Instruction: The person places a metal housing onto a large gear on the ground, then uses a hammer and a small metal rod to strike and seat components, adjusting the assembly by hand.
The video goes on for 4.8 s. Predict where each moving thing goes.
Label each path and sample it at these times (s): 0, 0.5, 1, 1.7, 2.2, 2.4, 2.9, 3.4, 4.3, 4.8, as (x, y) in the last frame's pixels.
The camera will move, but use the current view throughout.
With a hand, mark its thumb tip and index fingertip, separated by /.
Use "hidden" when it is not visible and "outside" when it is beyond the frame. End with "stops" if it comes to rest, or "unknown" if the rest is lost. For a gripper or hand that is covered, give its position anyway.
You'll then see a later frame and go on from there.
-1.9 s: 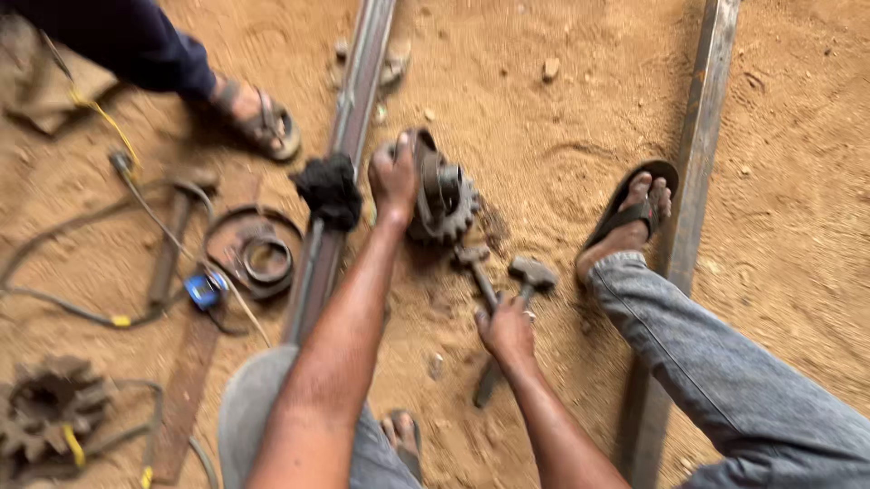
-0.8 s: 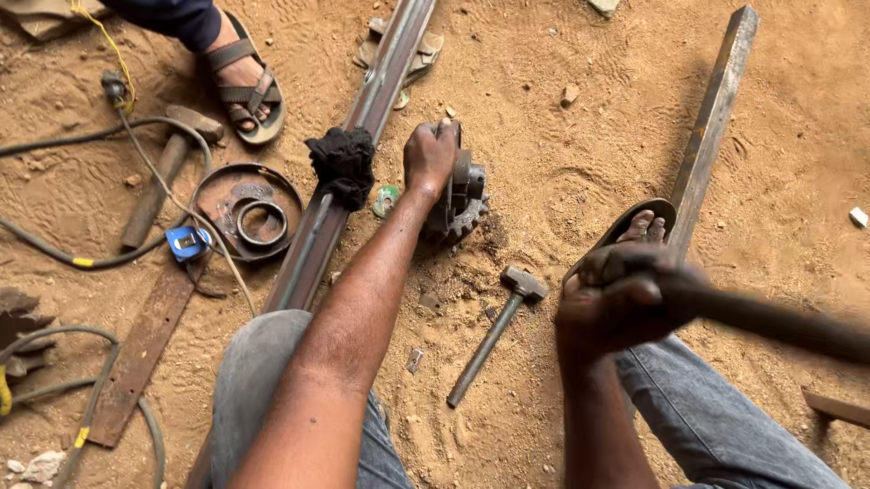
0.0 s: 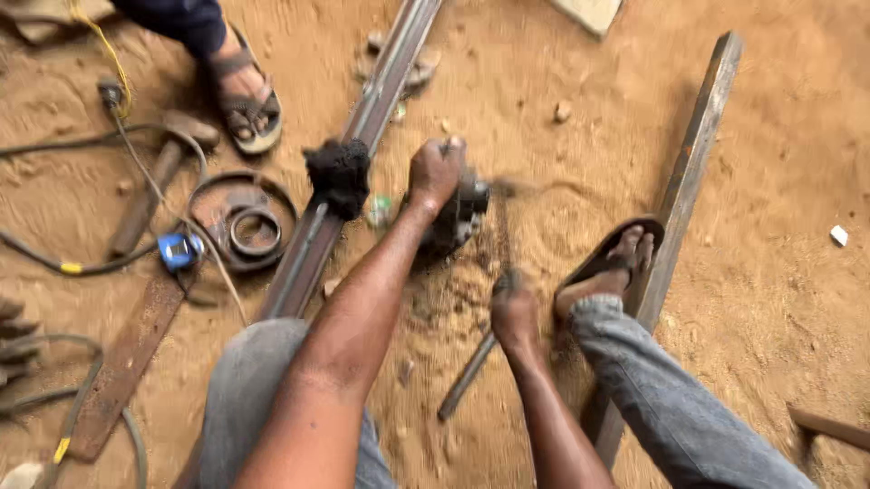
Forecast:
round dark metal housing: (458, 194) (444, 210) (427, 194) (454, 174) (453, 205) (460, 189) (474, 190) (472, 195) (459, 182) (461, 187)
small hammer with dark brown handle: (506, 244) (533, 250) (529, 230) (765, 298) (751, 262) (589, 297) (568, 247) (571, 238) (526, 240) (500, 255)
left hand: (463, 156)/(463, 173) (425, 156)/(425, 174) (387, 150)/(392, 167) (443, 146)/(436, 172) (443, 168)/(441, 173) (451, 163)/(444, 182) (492, 171)/(462, 181) (446, 164)/(433, 190) (456, 171)/(447, 195) (448, 151)/(440, 168)
right hand: (503, 286)/(499, 287) (527, 275)/(512, 295) (525, 266)/(509, 282) (563, 258)/(545, 268) (570, 263)/(555, 264) (497, 309)/(486, 309) (556, 279)/(541, 294) (563, 282)/(546, 301) (514, 297)/(496, 301) (518, 292)/(506, 300)

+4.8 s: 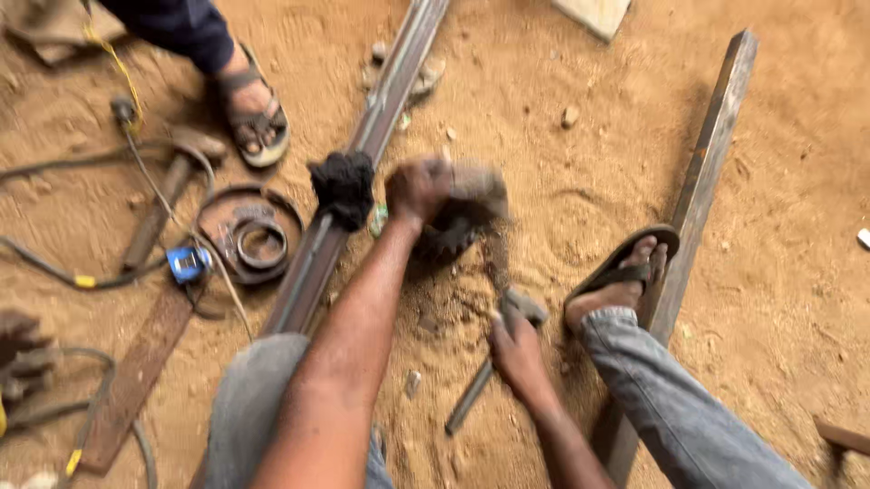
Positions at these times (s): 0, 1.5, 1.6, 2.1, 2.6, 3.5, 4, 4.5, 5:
round dark metal housing: (462, 197) (458, 199) (460, 196) (451, 205) (453, 206) (454, 194) (477, 210) (536, 244) (656, 320)
small hammer with dark brown handle: (500, 265) (734, 216) (786, 323) (616, 218) (510, 318) (483, 349) (497, 368) stops
left hand: (449, 162)/(441, 179) (444, 160)/(439, 171) (443, 162)/(438, 173) (425, 154)/(421, 178) (439, 161)/(430, 175) (428, 152)/(416, 183) (422, 158)/(427, 178) (436, 150)/(452, 197) (536, 189)/(508, 278)
right hand: (518, 302)/(507, 311) (653, 290)/(632, 295) (648, 298)/(628, 304) (582, 300)/(575, 308) (494, 333)/(486, 359) (470, 384)/(480, 382) (499, 338)/(509, 327) (645, 267)/(601, 229) (798, 350)/(744, 278)

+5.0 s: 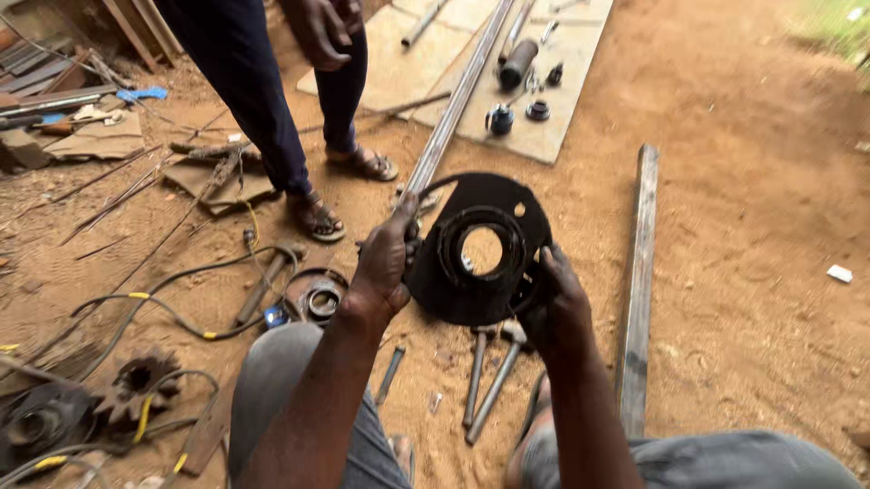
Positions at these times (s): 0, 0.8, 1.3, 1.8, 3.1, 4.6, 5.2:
round dark metal housing: (478, 249) (522, 251) (490, 214) (491, 198) (496, 188) (449, 265) (438, 246)
left hand: (405, 198)/(403, 233) (447, 270)/(454, 289) (430, 291)/(436, 312) (435, 287)/(438, 276) (424, 284)/(431, 274) (426, 262)/(426, 257) (430, 257)/(434, 244)
right hand: (550, 253)/(529, 231) (547, 335)/(533, 300) (534, 341)/(510, 337) (534, 332)/(506, 320) (516, 392)/(516, 375) (498, 363)/(489, 340) (532, 431)/(525, 415)

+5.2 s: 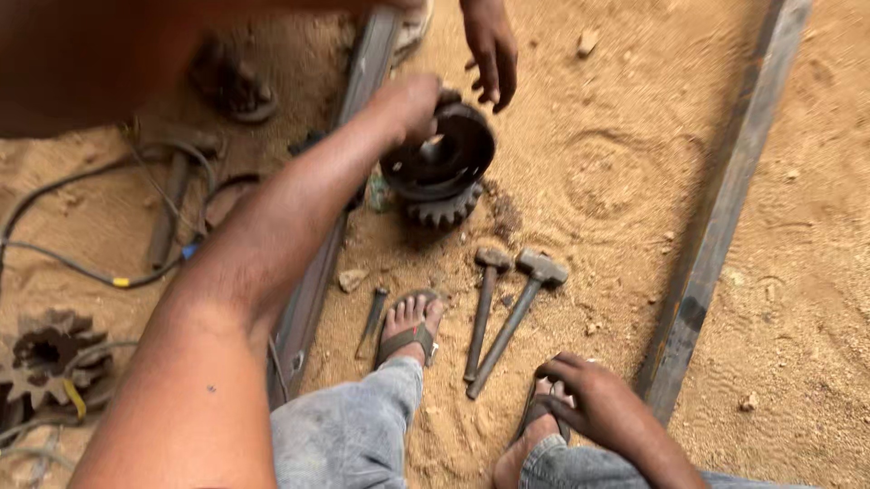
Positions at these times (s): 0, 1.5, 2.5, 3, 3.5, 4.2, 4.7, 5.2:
round dark metal housing: (439, 149) (453, 108) stops
large hammer with silver steel handle: (511, 323) (510, 297) (527, 292) (530, 289) (533, 295) (540, 275) (543, 183) (501, 164)
short metal rod (chisel): (371, 323) (388, 230) (379, 261) (415, 134) (437, 67) (439, 65) (440, 83) (438, 91)
left hand: (429, 127)/(435, 102) (406, 229)/(400, 219) (393, 265)/(379, 249) (430, 156)/(438, 139) (466, 94)/(454, 73) (471, 91)/(453, 77) (469, 106)/(452, 88) (463, 108)/(452, 95)
right hand: (545, 401)/(539, 374) (498, 301)/(527, 292) (521, 281)/(522, 282) (519, 282)/(521, 281) (524, 292)/(521, 296) (531, 278)/(533, 277) (519, 211)/(535, 207) (505, 195)/(510, 188)

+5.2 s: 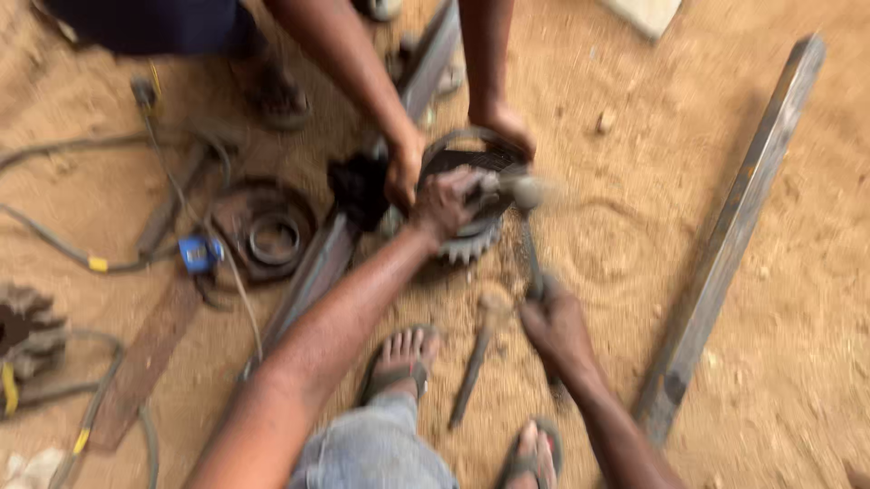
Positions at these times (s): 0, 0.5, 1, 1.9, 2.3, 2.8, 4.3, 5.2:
large hammer with silver steel handle: (534, 269) (767, 341) (600, 278) (747, 366) (572, 284) (556, 268) (535, 371) (535, 369)
short metal rod (chisel): (480, 187) (478, 181) (478, 190) (476, 194) (472, 186) (477, 185) (405, 194) (432, 184)
left hand: (492, 196)/(480, 179) (497, 194)/(478, 170) (487, 199)/(479, 175) (479, 198)/(482, 184) (480, 195)/(473, 172) (482, 194)/(477, 171) (431, 201)/(429, 195) (461, 197)/(454, 187)
right hand: (533, 299)/(538, 292) (628, 312)/(648, 314) (577, 318)/(588, 316) (618, 294)/(619, 297) (551, 318)/(557, 305) (539, 300)/(545, 297) (523, 373)/(525, 378) (536, 346)/(528, 350)

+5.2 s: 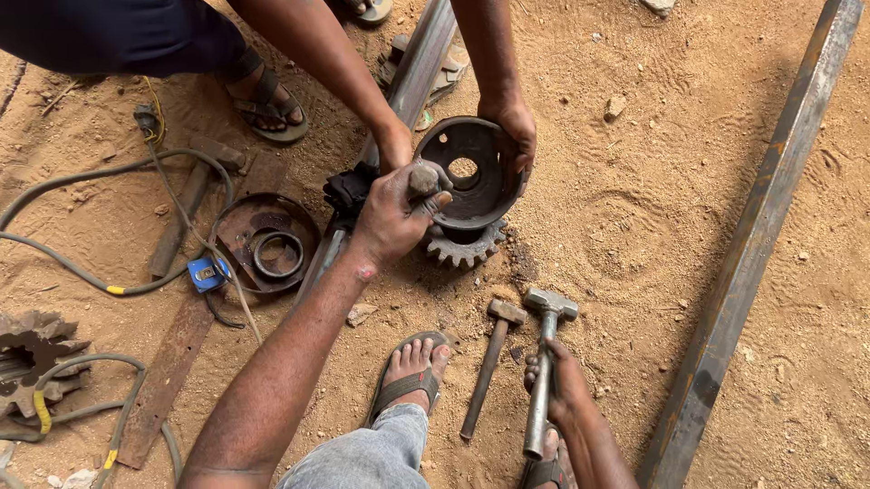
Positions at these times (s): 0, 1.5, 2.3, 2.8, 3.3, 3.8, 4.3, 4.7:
large hammer with silver steel handle: (544, 367) (573, 301) (564, 248) (537, 270) (534, 304) (553, 359) (558, 367) (556, 374)
short metal rod (chisel): (420, 183) (460, 175) (464, 191) (461, 199) (463, 208) (402, 163) (399, 187) (409, 191)
left hand: (451, 195)/(444, 185) (476, 185)/(467, 173) (478, 199)/(470, 180) (474, 207)/(471, 195) (473, 215)/(471, 193) (431, 171)/(426, 163) (425, 190)/(424, 182) (434, 194)/(434, 187)
right hand: (544, 343)/(536, 347) (548, 311)/(562, 293) (541, 269)/(556, 259) (525, 290)/(528, 283) (523, 323)/(527, 309) (536, 366)/(544, 363) (548, 360)/(563, 337) (546, 363)/(562, 343)

